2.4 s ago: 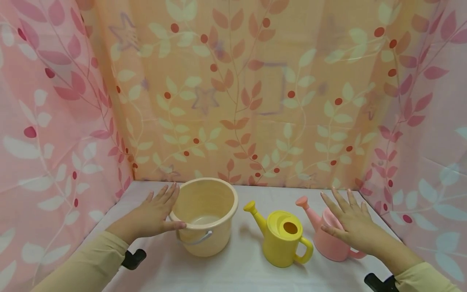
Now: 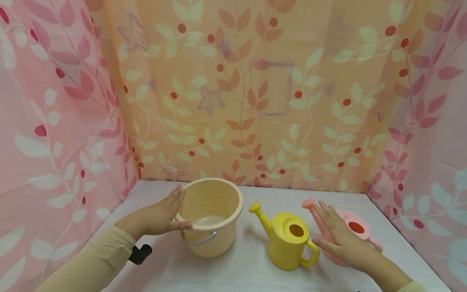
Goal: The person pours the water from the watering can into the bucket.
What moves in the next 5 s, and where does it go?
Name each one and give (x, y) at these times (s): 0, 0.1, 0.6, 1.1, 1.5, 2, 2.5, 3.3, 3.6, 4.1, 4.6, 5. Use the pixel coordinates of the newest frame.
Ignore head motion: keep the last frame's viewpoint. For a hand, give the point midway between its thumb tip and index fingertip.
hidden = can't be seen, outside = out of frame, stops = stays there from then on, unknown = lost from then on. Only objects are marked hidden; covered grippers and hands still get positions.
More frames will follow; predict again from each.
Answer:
right hand: (314, 224) (313, 225) (308, 233) (305, 237) (305, 239) (303, 243) (308, 256) (308, 252) (308, 250) (310, 251) (310, 250) (309, 246)

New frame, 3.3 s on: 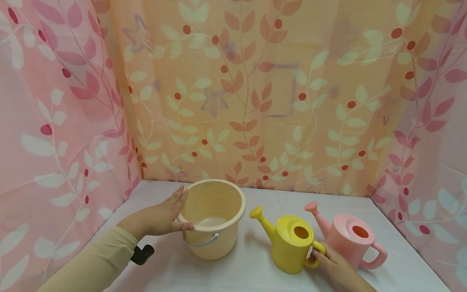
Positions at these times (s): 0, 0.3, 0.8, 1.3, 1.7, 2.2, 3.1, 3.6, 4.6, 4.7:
yellow watering can: (292, 246) (292, 245) (293, 245) (293, 245) (292, 244) (290, 244) (294, 233) (299, 220) (287, 203) (284, 202)
right hand: (310, 255) (311, 254) (313, 255) (313, 254) (312, 250) (314, 246) (320, 232) (328, 222) (316, 198) (313, 196)

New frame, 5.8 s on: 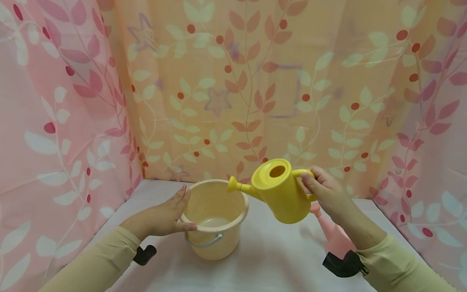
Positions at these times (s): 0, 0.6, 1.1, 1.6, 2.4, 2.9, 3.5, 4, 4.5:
right hand: (303, 180) (297, 180) (294, 180) (294, 181) (290, 180) stops

